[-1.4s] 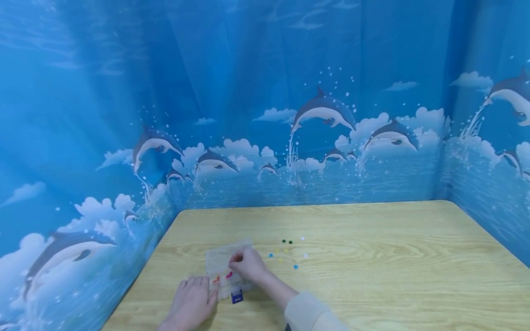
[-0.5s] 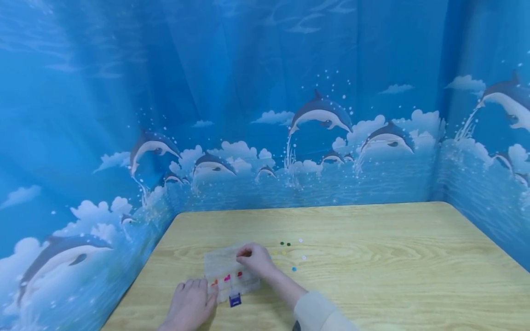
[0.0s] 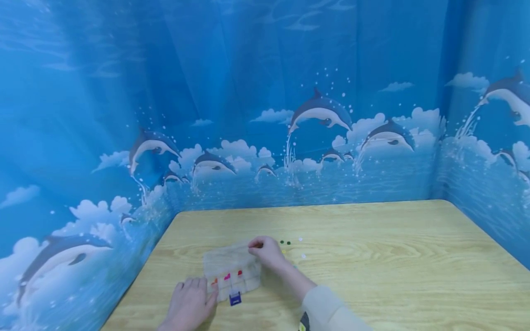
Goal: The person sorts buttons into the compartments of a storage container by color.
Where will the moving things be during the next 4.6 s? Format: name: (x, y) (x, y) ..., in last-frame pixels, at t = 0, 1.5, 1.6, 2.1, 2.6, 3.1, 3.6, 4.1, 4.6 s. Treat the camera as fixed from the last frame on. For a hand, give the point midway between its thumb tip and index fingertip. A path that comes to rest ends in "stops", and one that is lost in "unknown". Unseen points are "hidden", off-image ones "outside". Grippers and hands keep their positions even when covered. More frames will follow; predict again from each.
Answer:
right hand: (248, 250) (297, 230) (298, 230) (301, 232) (301, 236) (300, 238) (299, 240) stops

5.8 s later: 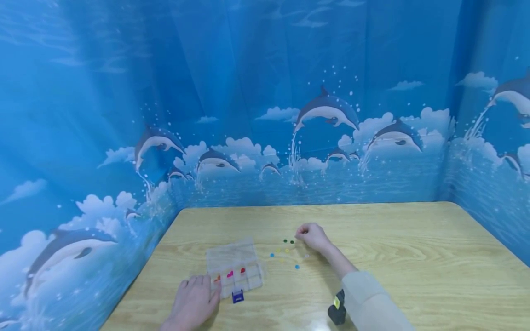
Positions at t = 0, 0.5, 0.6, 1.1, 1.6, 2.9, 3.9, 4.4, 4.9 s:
white button: (296, 236) (288, 237) (285, 238) (275, 241) (266, 247) hidden (254, 268) stops
right hand: (296, 236) (287, 237) (285, 237) (275, 240) (265, 247) (252, 262) (257, 256) (269, 248) (285, 240)

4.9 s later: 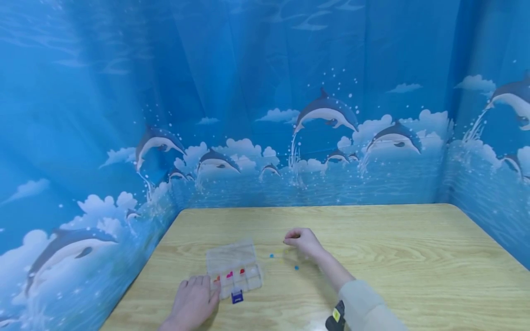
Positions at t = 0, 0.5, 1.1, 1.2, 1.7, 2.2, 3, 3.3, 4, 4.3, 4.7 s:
white button: (306, 257) (306, 257) (306, 257) (306, 257) (306, 257) (306, 257) (308, 256) (307, 254) (298, 248) (295, 248) (289, 250)
right hand: (284, 241) (296, 239) (305, 247) (306, 249) (305, 256) (305, 257) (307, 257) (307, 256) (298, 247) (295, 249) (288, 249)

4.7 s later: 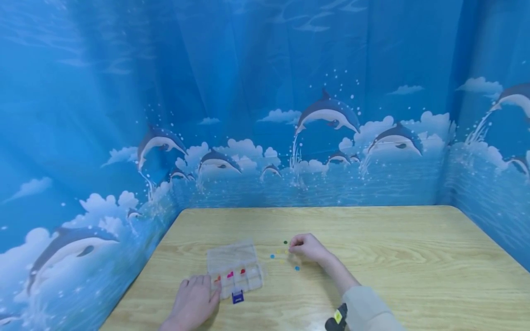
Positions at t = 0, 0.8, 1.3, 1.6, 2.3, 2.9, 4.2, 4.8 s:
white button: (290, 250) (276, 253) (268, 257) (263, 259) (256, 262) (256, 264) stops
right hand: (289, 250) (275, 254) (267, 257) (262, 260) (255, 263) (254, 263) (287, 236) (292, 238)

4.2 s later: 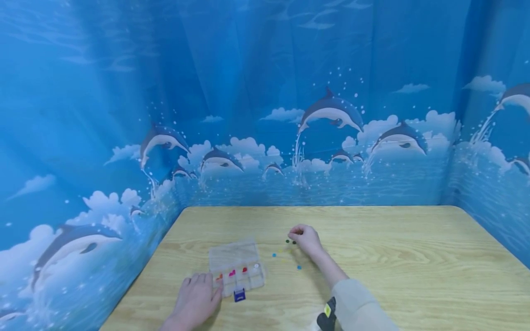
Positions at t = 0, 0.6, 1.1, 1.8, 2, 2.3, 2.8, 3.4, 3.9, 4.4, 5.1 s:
dark green button: (294, 243) (294, 243) (294, 242) hidden hidden hidden (293, 242) (290, 242) (283, 242) (279, 246) (270, 253)
right hand: (289, 235) (294, 237) (293, 242) (294, 244) (294, 245) (293, 246) (293, 244) (292, 242) (285, 244) (280, 246) (270, 254)

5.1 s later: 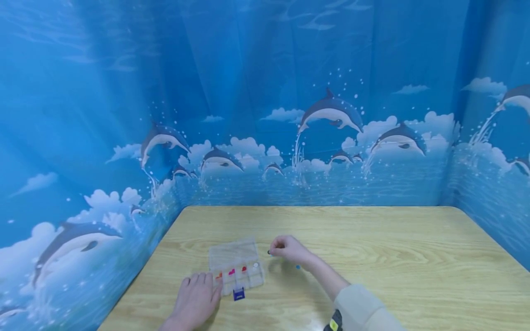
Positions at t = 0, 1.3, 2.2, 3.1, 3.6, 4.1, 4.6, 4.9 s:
dark green button: (269, 252) (256, 278) stops
right hand: (269, 253) (257, 268) (278, 242) (288, 237) (285, 240) (286, 243) stops

